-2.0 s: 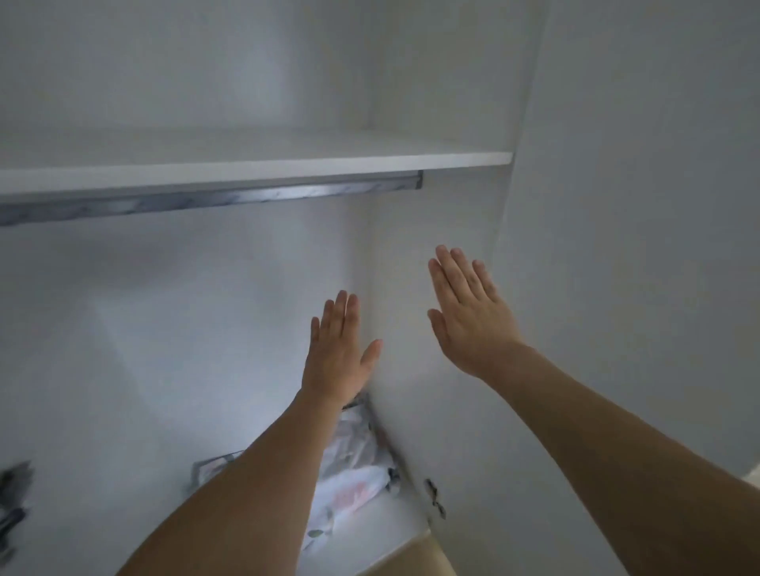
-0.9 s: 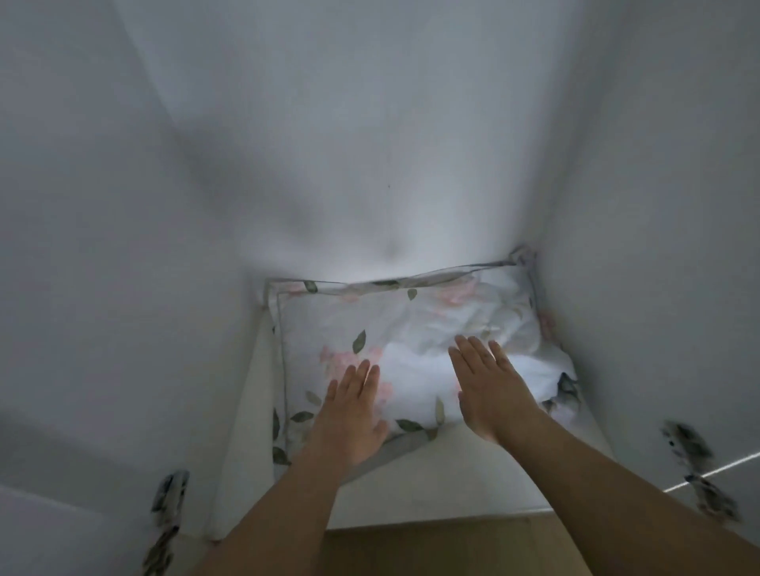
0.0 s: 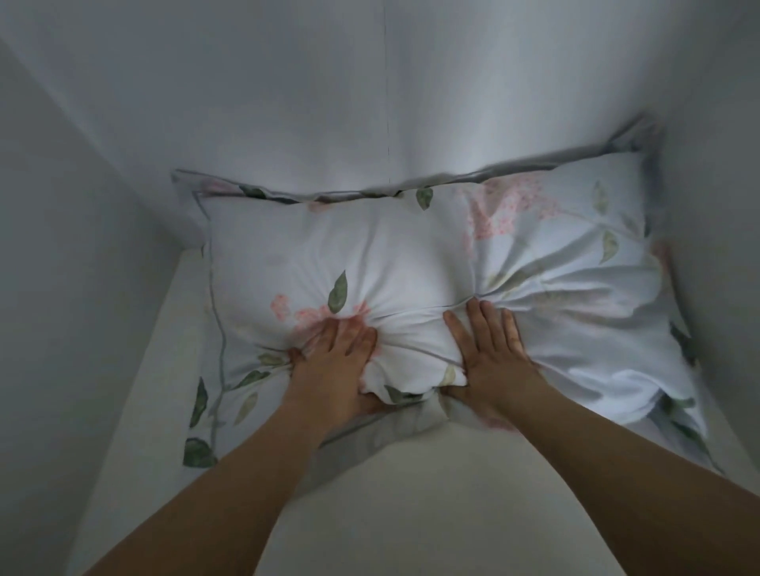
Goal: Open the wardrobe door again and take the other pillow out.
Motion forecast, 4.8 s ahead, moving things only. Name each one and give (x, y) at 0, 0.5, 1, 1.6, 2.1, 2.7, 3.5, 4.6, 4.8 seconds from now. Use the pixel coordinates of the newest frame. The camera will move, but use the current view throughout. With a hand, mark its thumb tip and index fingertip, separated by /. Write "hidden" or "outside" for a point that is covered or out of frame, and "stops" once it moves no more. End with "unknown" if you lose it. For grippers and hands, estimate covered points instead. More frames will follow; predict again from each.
floral pillow: (427, 297) (428, 303) (449, 528) hidden hidden hidden hidden hidden hidden
left hand: (391, 398)/(371, 326) (364, 399)/(371, 368) (260, 499)/(293, 448) unknown
right hand: (434, 379)/(455, 306) (466, 390)/(459, 335) (653, 534)/(603, 475) unknown

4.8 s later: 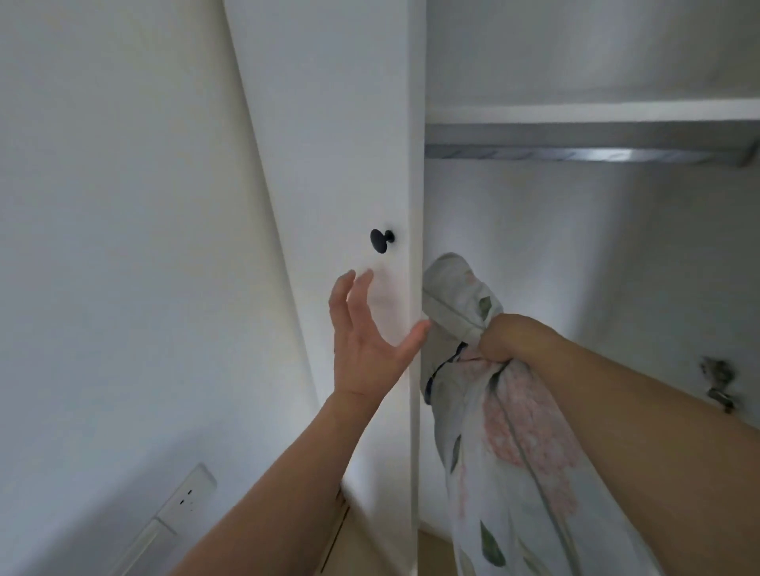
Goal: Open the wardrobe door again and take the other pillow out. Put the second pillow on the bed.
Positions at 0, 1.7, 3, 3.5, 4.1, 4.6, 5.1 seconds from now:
floral pillow: (517, 457) (546, 462) hidden hidden outside outside (531, 547)
white wardrobe door with black knob: (350, 249) (371, 199) hidden hidden (380, 214) stops
white wardrobe door with black knob: (676, 370) (676, 370) outside outside (736, 365) (590, 265) (600, 257)
left hand: (427, 322)/(368, 271) (495, 297)/(443, 252) unknown
right hand: (466, 355)/(494, 347) (569, 375)/(577, 386) unknown

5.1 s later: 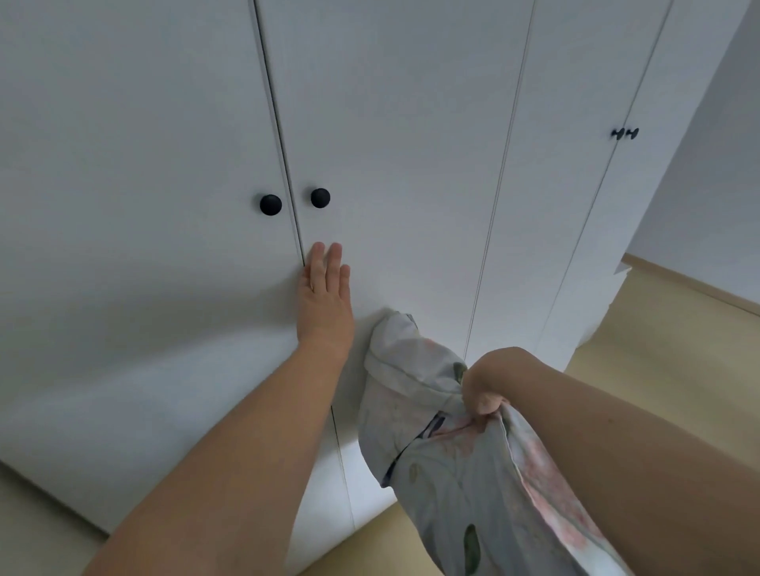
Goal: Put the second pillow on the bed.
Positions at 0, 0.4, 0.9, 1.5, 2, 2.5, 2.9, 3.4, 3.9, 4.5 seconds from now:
floral pillow: (469, 463) (472, 457) (552, 443) outside outside outside outside outside outside outside
white wardrobe door with black knob: (398, 226) (396, 232) (390, 197) hidden hidden hidden hidden hidden hidden hidden
left hand: (341, 299)/(343, 254) (351, 306)/(341, 256) (529, 394)/(535, 330) outside outside outside outside outside outside outside
right hand: (474, 416)/(483, 397) (475, 416)/(485, 394) (583, 406)/(589, 398) outside outside outside outside outside outside outside

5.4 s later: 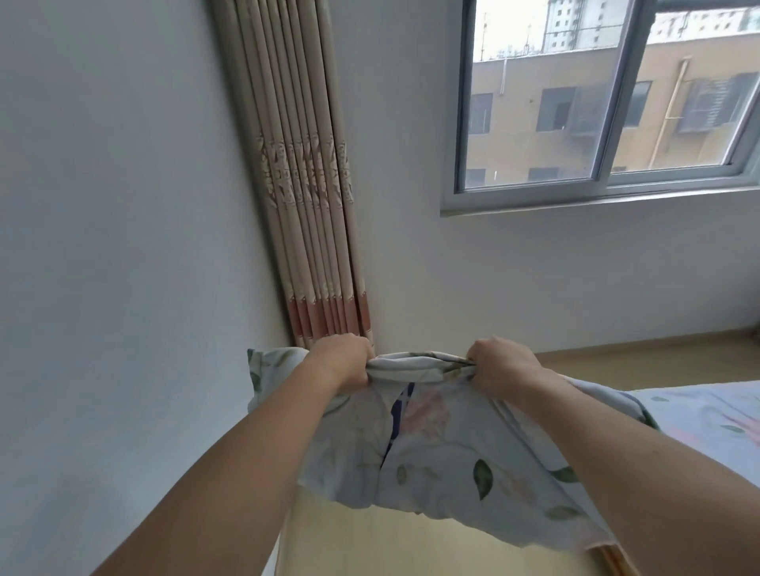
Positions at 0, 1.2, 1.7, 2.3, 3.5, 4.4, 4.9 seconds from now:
floral pillow: (437, 442) (524, 242) (592, 228) (661, 218) outside outside outside
left hand: (365, 373)/(370, 375) (504, 217)/(505, 217) (579, 204)/(580, 203) (657, 196)/(657, 196) outside outside outside
right hand: (478, 370)/(470, 369) (555, 224)/(554, 226) (630, 213)/(626, 216) (703, 207)/(702, 210) outside outside outside

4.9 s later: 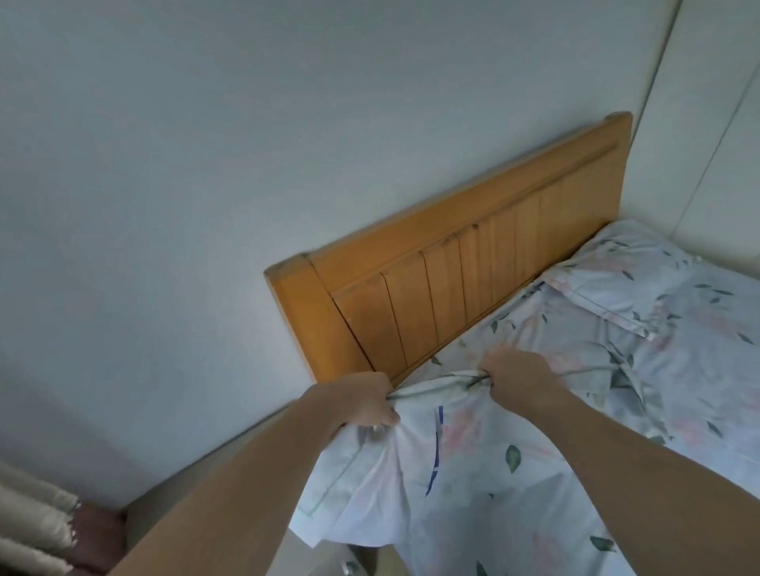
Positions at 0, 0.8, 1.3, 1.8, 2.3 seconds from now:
floral pillow: (469, 439) (464, 337) (476, 411) (504, 421) (500, 395)
left hand: (391, 415)/(380, 417) (435, 348)/(440, 343) (500, 461)/(494, 459) (505, 352)/(499, 361) (489, 339)/(480, 332)
right hand: (494, 371)/(485, 375) (498, 330)/(487, 317) (539, 450)/(529, 448) (570, 399)/(569, 406) (577, 385)/(598, 386)

